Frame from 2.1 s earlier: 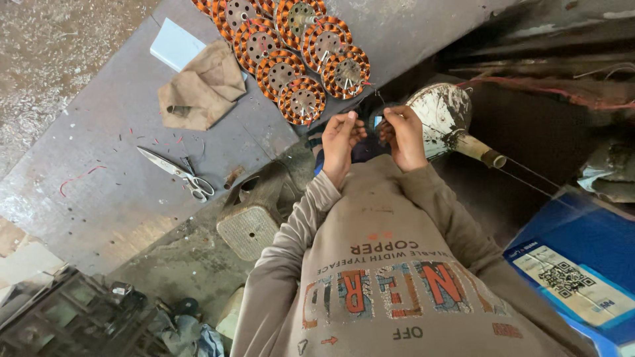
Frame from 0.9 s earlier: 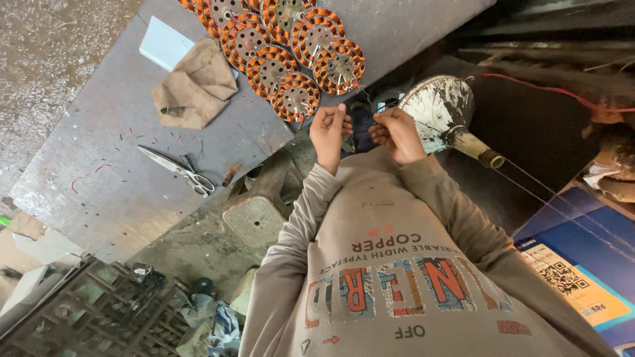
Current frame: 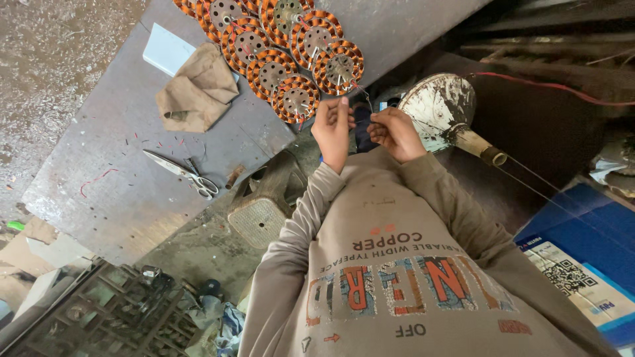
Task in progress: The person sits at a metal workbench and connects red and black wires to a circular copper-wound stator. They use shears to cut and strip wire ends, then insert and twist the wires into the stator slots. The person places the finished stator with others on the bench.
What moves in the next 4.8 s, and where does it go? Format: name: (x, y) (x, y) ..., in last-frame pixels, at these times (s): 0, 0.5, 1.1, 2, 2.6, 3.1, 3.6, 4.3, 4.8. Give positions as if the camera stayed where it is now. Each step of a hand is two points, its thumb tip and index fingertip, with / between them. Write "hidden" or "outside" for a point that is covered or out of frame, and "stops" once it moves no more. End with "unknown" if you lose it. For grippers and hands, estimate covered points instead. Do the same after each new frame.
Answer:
thin test lead wire: (346, 96) (338, 94) (339, 100) (300, 136) (302, 135) (305, 137) (302, 135) (295, 137) (279, 138)
thin test lead wire: (371, 110) (372, 110) (372, 110) (304, 116) (299, 114) (299, 123) (299, 124) (309, 112) (311, 117)
left hand: (343, 102)/(343, 106) (334, 95)/(336, 103) (337, 102)/(338, 110) (298, 141)/(303, 145) (301, 142)/(306, 146) (303, 143)/(308, 147) (300, 142)/(305, 144) (293, 139)/(299, 143) (277, 139)/(283, 140)
right hand: (375, 115)/(375, 118) (375, 114)/(375, 116) (376, 115)/(376, 117) (302, 112)/(307, 115) (299, 112)/(305, 115) (300, 122)/(306, 124) (304, 125)/(309, 126) (309, 111)/(315, 115) (308, 118)/(314, 121)

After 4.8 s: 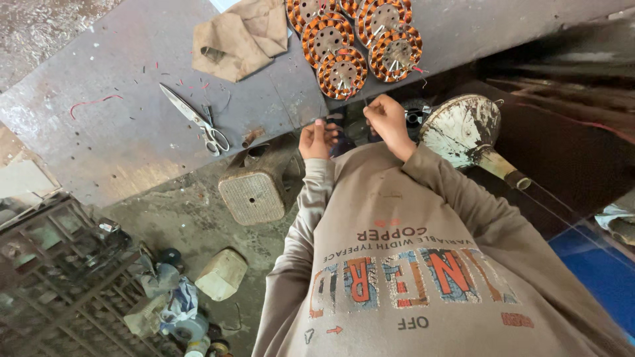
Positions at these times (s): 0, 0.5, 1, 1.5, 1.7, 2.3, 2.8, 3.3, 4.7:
thin test lead wire: (321, 118) (345, 71) (341, 75) (337, 78) (334, 71) (340, 69) (404, 63) (401, 28) (399, 25)
thin test lead wire: (366, 104) (388, 47) (381, 56) (378, 57) (378, 57) (379, 57) (466, 45) (442, 55) (445, 36)
left hand: (320, 118)/(323, 121) (340, 74)/(345, 80) (340, 72)/(342, 80) (337, 71)/(340, 79) (331, 67)/(334, 75) (338, 56)/(340, 66) (395, 69)/(395, 72) (403, 29)/(397, 38) (401, 24)/(395, 33)
right hand: (363, 104)/(367, 108) (390, 47)/(395, 48) (383, 54)/(387, 54) (381, 54)/(385, 55) (381, 53)/(385, 54) (381, 54)/(386, 55) (467, 43)/(471, 45) (448, 51)/(451, 46) (449, 36)/(450, 33)

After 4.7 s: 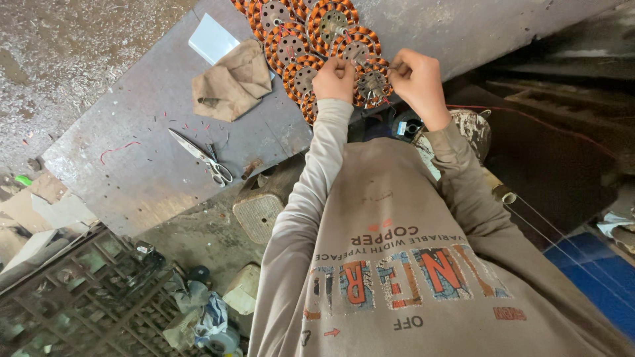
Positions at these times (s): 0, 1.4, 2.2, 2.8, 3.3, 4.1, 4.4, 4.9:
thin test lead wire: (389, 72) (389, 90) (381, 66) (381, 66) (387, 59) (366, 40) stops
left hand: (352, 62)/(349, 70) (352, 66)/(348, 76) (351, 70)/(347, 76) (352, 71)/(347, 78) (349, 67)/(347, 74) (343, 66)/(341, 76) (344, 68)/(340, 77) (343, 72)/(339, 80)
right hand: (393, 72)/(394, 70) (395, 86)/(399, 88) (387, 64)/(386, 58) (389, 65)/(386, 60) (389, 55)/(390, 53) (370, 40)/(371, 34) stops

